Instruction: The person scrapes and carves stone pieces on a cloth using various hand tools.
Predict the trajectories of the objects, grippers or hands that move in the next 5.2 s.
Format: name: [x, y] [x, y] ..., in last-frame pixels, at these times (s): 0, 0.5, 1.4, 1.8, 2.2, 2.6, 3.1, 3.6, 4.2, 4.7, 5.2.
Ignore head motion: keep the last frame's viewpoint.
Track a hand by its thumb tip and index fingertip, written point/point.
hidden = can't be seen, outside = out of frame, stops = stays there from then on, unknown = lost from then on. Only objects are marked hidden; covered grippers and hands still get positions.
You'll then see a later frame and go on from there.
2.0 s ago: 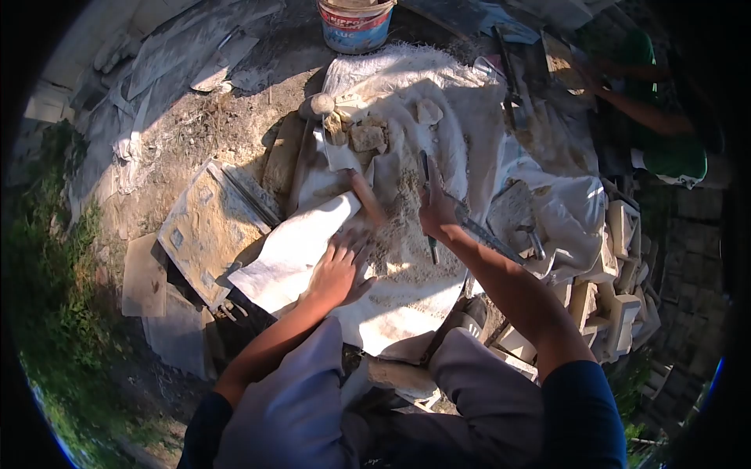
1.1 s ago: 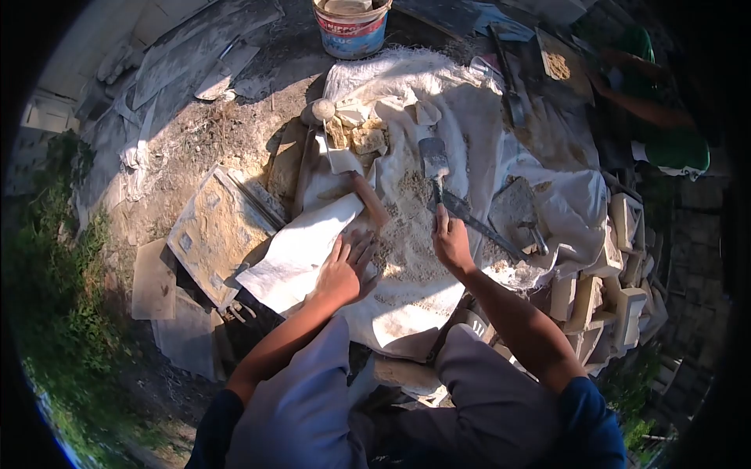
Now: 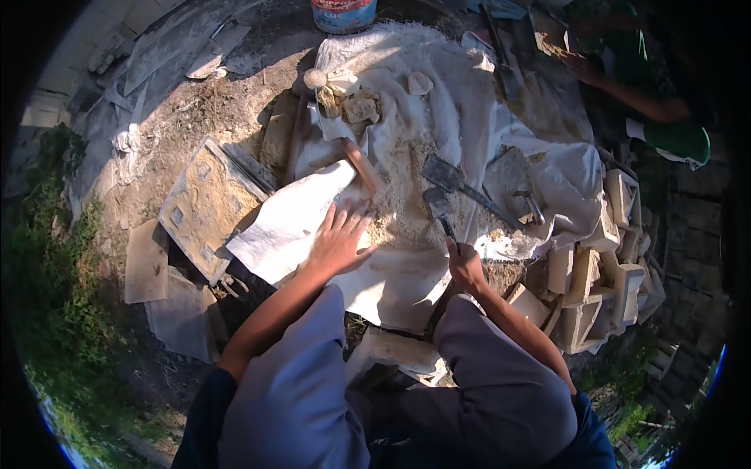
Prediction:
green-handled paintbrush: [444, 218] [424, 230] [469, 210] [504, 197] [517, 197] [515, 198] [497, 199] [442, 213] [403, 200] [386, 185] [383, 182]
white woven sack: [383, 197] [383, 197] [384, 201] [394, 189] [401, 182] [405, 182] [391, 196] [383, 199] stops
wooden-handled metal scraper: [350, 148] [350, 148] [350, 148] [350, 148] [350, 148] [350, 148] [350, 148] [341, 145] [314, 151] stops
left hand: [376, 247]/[365, 216] [378, 254]/[372, 218] [371, 305]/[385, 291] [367, 255]/[361, 239] [346, 236]/[356, 221] [355, 247]/[366, 232] [384, 267]/[380, 245] [354, 180]/[371, 165] [345, 198]/[360, 169] [343, 202]/[352, 178] [346, 201]/[350, 183]
right hand: [449, 237]/[455, 257] [435, 247]/[444, 262] [475, 232]/[473, 257] [508, 221]/[502, 247] [520, 219]/[512, 246] [518, 223]/[509, 246] [495, 222]/[496, 227] [442, 231]/[451, 247] [407, 214]/[420, 222] [393, 191]/[404, 203] [390, 187]/[402, 203]

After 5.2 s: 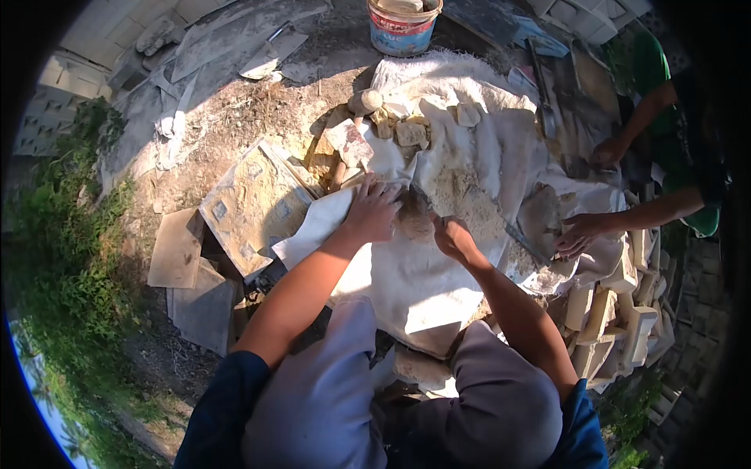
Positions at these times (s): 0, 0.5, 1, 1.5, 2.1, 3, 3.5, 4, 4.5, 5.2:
green-handled paintbrush: [427, 208] [418, 217] [446, 206] [437, 209] [447, 211] [454, 222] [466, 220] [473, 228] [493, 224] [493, 213]
left hand: [390, 221]/[396, 204] [389, 213]/[389, 205] [391, 209]/[393, 199] [390, 213]/[393, 194] [395, 212]/[393, 198] [390, 212]/[391, 202] [393, 214]/[389, 205] [392, 212]/[389, 202] [392, 213]/[389, 203] [386, 216]/[383, 214]
right hand: [434, 213]/[442, 229] [424, 227]/[434, 239] [449, 216]/[455, 234] [443, 224]/[451, 241] [446, 229]/[451, 243] [461, 240]/[463, 245] [463, 240]/[468, 255] [478, 245]/[475, 263] [495, 237]/[489, 255] [489, 230]/[487, 246]

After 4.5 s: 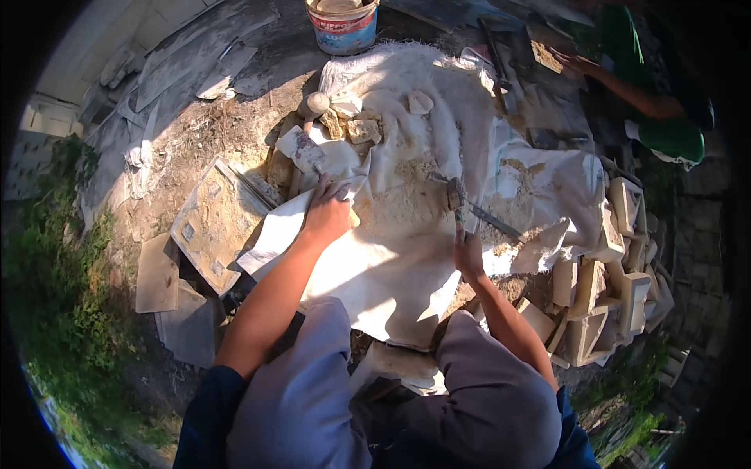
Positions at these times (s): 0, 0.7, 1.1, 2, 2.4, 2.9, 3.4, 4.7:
green-handled paintbrush: [458, 209] [456, 198] [449, 195] [459, 201] [468, 198] [458, 197] [451, 203] [418, 189]
left hand: [350, 212]/[347, 202] [345, 215]/[342, 214] [348, 208]/[343, 210] [346, 212]/[343, 212] [349, 214]/[346, 203] [351, 214]/[350, 201] [356, 216]/[366, 191] [354, 216]/[364, 195]
right hand: [461, 222]/[458, 242] [454, 215]/[454, 232] [450, 213]/[452, 226] [459, 218]/[458, 237] [469, 215]/[465, 236] [458, 215]/[458, 233] [455, 215]/[456, 234] [418, 208]/[422, 228]

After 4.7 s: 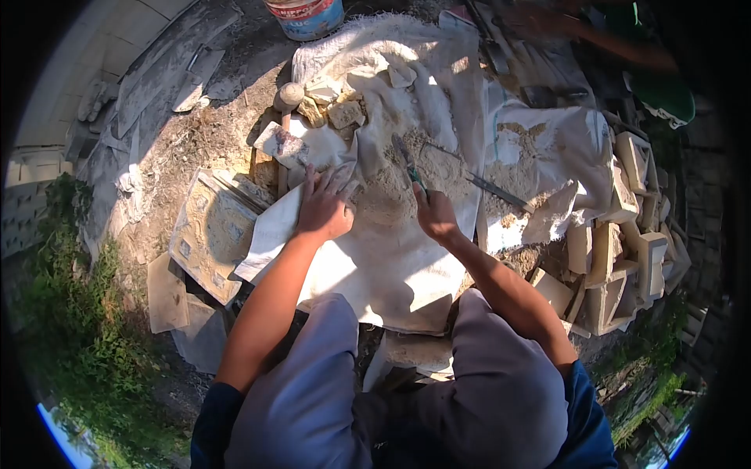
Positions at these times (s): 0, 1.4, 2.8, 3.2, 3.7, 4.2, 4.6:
green-handled paintbrush: [411, 168] [418, 177] [401, 149] [399, 147] [393, 151] stops
left hand: [346, 206]/[354, 182] [357, 194]/[355, 185] [395, 172]/[386, 182] [395, 168]/[383, 170] [382, 173]/[369, 177] [379, 173]/[369, 175] [385, 184]/[378, 187]
right hand: [414, 188]/[421, 208] [409, 210]/[412, 223] [491, 187]/[497, 168] [492, 187]/[497, 168] unknown

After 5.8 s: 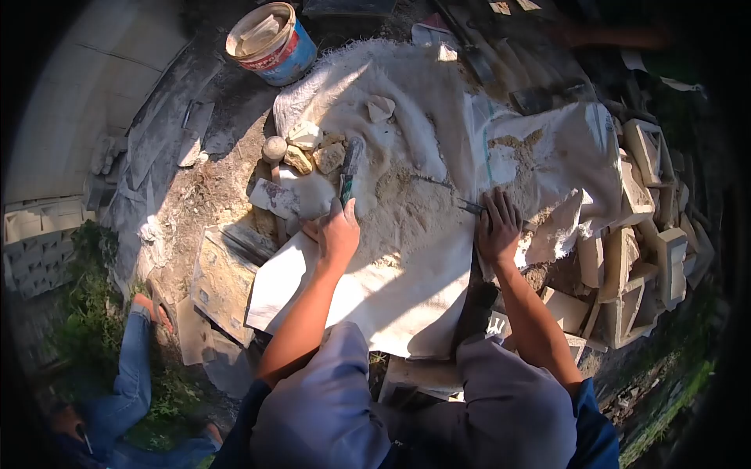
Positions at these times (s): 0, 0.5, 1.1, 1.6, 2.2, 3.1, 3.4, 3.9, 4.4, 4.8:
green-handled paintbrush: [350, 175] [359, 179] [378, 188] [384, 185] [382, 191] [379, 199] [379, 198] [387, 196] [377, 199] [385, 216]
left hand: [353, 203]/[344, 209] [358, 206]/[348, 213] [378, 217]/[369, 226] [381, 209]/[370, 217] [381, 220]/[373, 229] [375, 225]/[366, 227] [379, 225]/[369, 229] [382, 224]/[373, 228] [375, 227]/[370, 237] [381, 234]/[374, 245]

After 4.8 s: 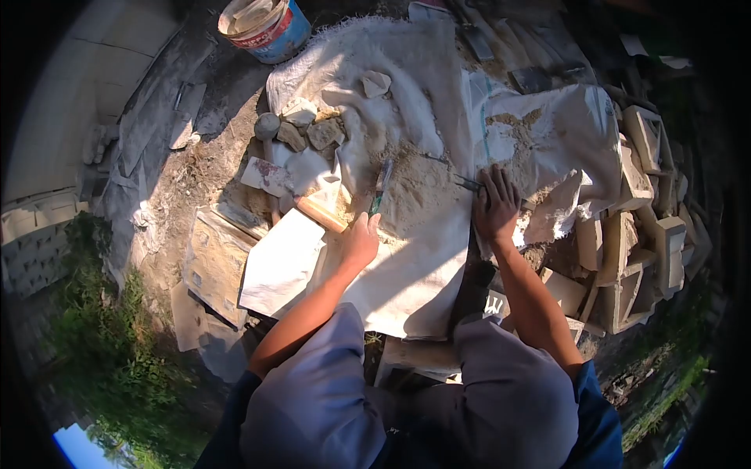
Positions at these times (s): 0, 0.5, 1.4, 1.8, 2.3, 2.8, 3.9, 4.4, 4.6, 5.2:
green-handled paintbrush: [380, 191] [377, 213] [388, 208] [382, 203] [385, 218] [387, 221] [392, 235] [401, 259] [396, 249] [395, 255]
left hand: [376, 210]/[369, 222] [372, 238]/[367, 240] [381, 234]/[371, 235] [377, 224]/[369, 236] [374, 238]/[363, 248] [376, 239]/[368, 245] [376, 256]/[366, 260] [383, 277]/[372, 279] [378, 272]/[369, 276] [377, 273]/[367, 274]

